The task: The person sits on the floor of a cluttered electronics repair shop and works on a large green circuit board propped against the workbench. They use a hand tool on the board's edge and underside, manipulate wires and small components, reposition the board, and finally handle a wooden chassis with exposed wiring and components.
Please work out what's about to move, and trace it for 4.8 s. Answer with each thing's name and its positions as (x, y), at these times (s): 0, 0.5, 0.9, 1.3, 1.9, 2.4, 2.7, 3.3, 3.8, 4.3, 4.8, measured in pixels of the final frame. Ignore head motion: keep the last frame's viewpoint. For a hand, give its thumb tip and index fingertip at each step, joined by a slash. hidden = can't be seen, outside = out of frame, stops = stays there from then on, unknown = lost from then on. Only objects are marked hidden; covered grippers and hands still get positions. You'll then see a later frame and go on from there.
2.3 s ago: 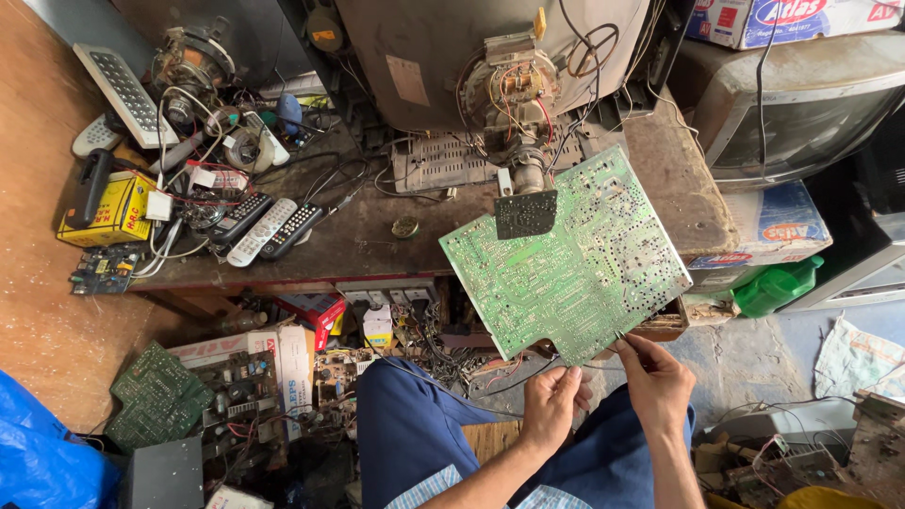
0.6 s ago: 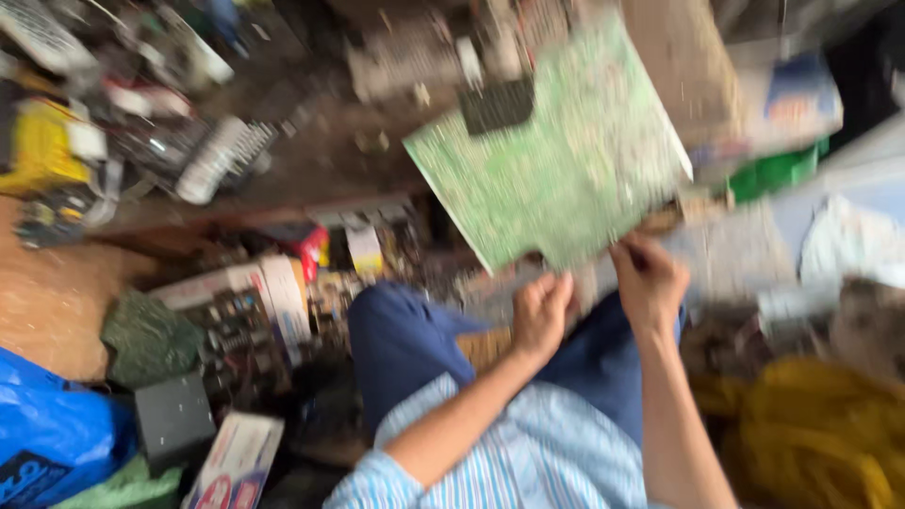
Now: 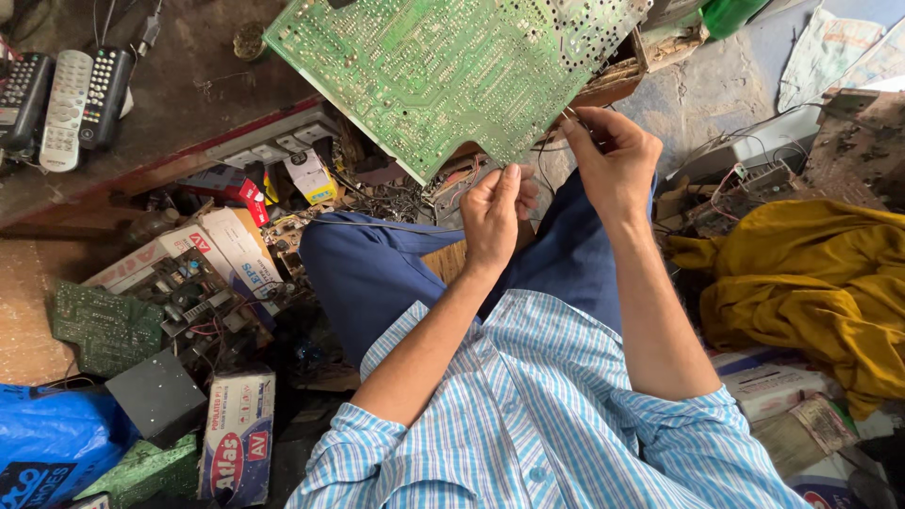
large green circuit board: (460, 64) (460, 59) (477, 5) outside outside outside outside outside outside (482, 2) (483, 11)
metal tweezers: (580, 123) (570, 125) (573, 119) (572, 105) (575, 107) (576, 106) (576, 106) (586, 107) (638, 111) (642, 111) (624, 127)
left hand: (512, 167)/(533, 174) (514, 166)/(536, 174) (519, 159)/(532, 185) (524, 147)/(544, 158) (527, 146)/(547, 158) (529, 147)/(548, 159) (529, 147)/(549, 159) (528, 148)/(547, 156) (530, 149)/(548, 160) (529, 150)/(547, 162) (521, 162)/(538, 174)
right hand: (570, 123)/(576, 113) (562, 125)/(565, 116) (566, 120)/(574, 105) (569, 109)/(577, 97) (572, 107)/(578, 96) (572, 108)/(579, 96) (572, 109)/(581, 96) (582, 115)/(590, 100) (626, 113)/(635, 103) (636, 115)/(635, 106) (640, 128)/(641, 125)

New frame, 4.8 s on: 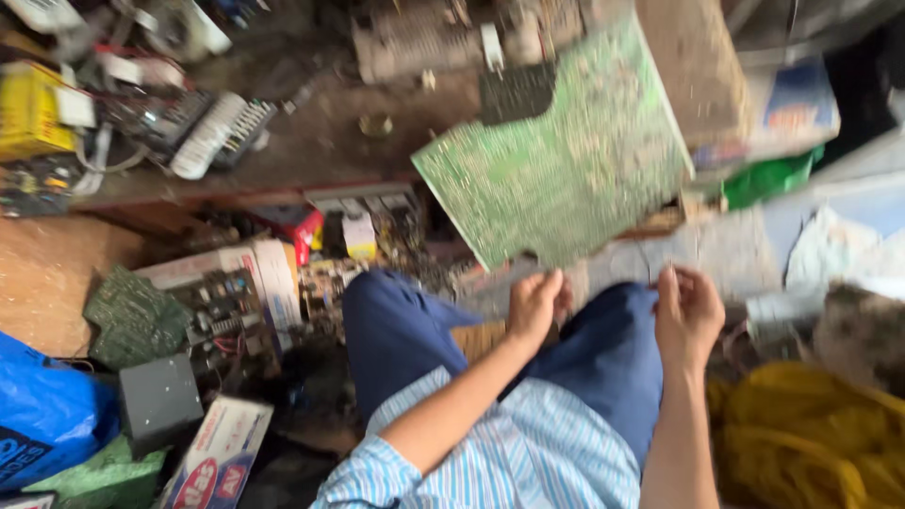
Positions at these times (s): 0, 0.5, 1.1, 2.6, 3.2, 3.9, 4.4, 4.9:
large green circuit board: (559, 156) (541, 190) (539, 194) (561, 155) (559, 157) (561, 169) stops
metal tweezers: (653, 268) (637, 275) (631, 253) (632, 233) (650, 241) (573, 316) hidden hidden
left hand: (556, 274)/(568, 288) (549, 281)/(562, 291) (545, 282)/(559, 291) (554, 270)/(562, 286) (555, 270)/(568, 282) (545, 322)/(555, 327) (286, 279)/(288, 280) (194, 126)/(178, 113)
right hand: (666, 272)/(666, 270) (633, 282)/(640, 272) (625, 251)/(635, 245) (627, 232)/(637, 225) (642, 243)/(649, 237) (585, 301)/(588, 291) (469, 321)/(469, 290) (555, 349)/(560, 328)

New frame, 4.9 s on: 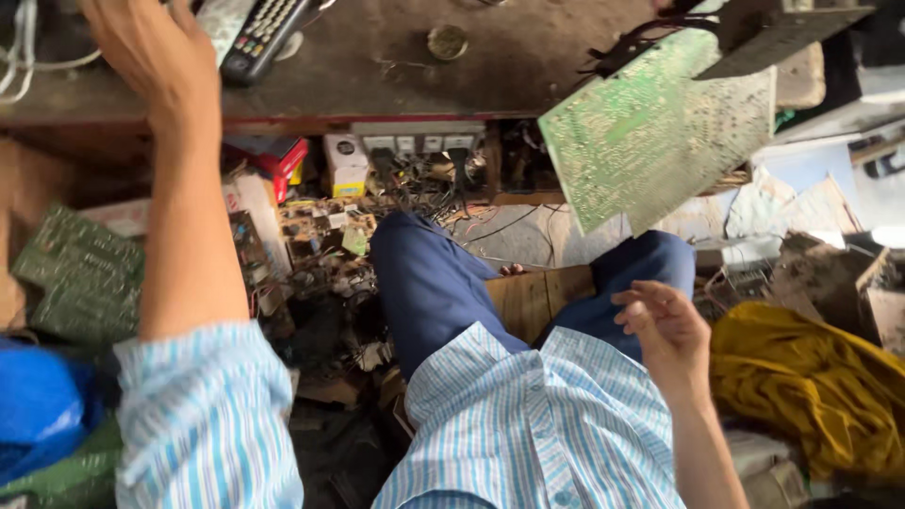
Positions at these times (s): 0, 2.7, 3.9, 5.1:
large green circuit board: (658, 134) (715, 134) (720, 158) (623, 130)
left hand: (200, 18)/outside (596, 252)/(585, 249) (614, 223)/(636, 214) (508, 161)/(510, 159)

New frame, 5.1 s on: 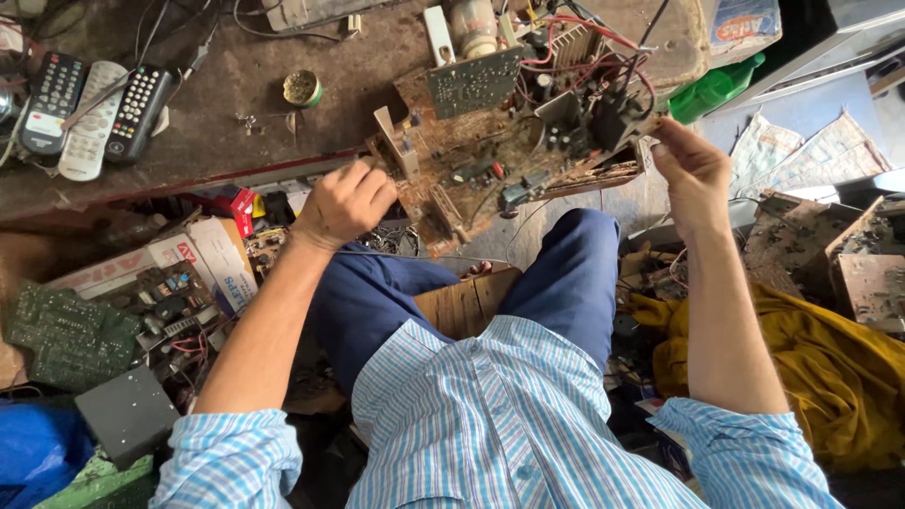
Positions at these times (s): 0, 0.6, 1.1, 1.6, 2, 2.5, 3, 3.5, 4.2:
large green circuit board: (509, 134) (506, 137) (498, 135) (497, 136) (496, 134) (494, 126) (481, 94) (463, 95) (430, 112)
black power cord: hidden hidden hidden hidden (659, 100) (653, 91) (644, 21) outside (649, 84)
left hand: (384, 189)/(381, 189) (379, 178)/(374, 184) (370, 165)/(365, 172) (370, 162)/(367, 168) (367, 175)/(365, 165) (400, 218)/(396, 193) (403, 193)/(397, 168) (403, 187)/(395, 165) (388, 221)/(395, 225)
right hand: (655, 149)/(659, 118) (640, 152)/(645, 119) (625, 160)/(625, 132) (651, 120)/(650, 116) (629, 131)/(628, 127) (629, 131)/(625, 118) (619, 65)/(618, 57) (609, 54)/(618, 27) outside

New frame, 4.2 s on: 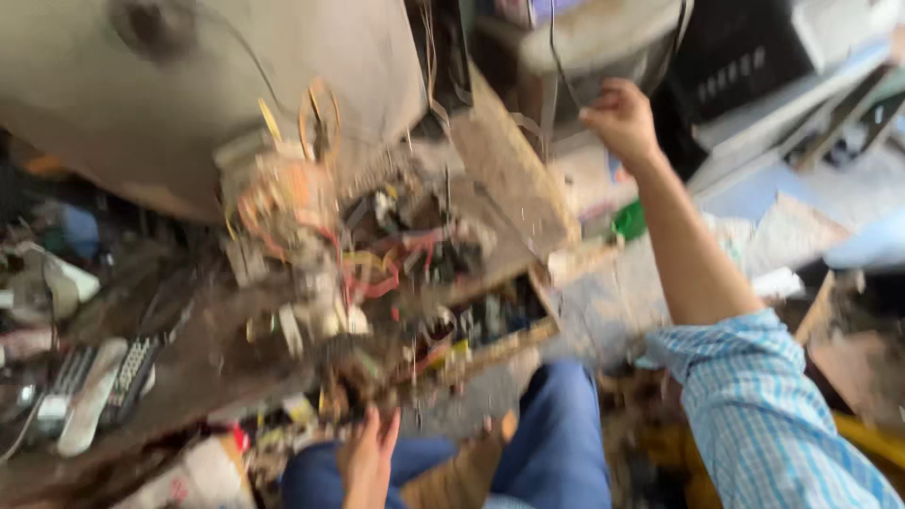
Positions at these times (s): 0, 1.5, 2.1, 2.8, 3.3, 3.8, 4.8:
large green circuit board: (396, 297) (381, 308) stops
black AV cable with RCA plugs: (577, 99) (741, 330) (506, 360) (461, 350) (458, 335) (456, 312) (447, 322)
left hand: (369, 410)/(378, 412) (616, 280)/(643, 279) (573, 409)/(573, 403) (400, 341)/(396, 327) (430, 325)/(418, 310) (434, 314)/(427, 289) (434, 318)/(431, 293)
right hand: (583, 113)/(601, 83) (827, 345)/(791, 301) (495, 352)/(492, 349) (469, 350)/(469, 343) (456, 328)/(459, 333) (460, 312)/(475, 324) (469, 316)/(471, 311)

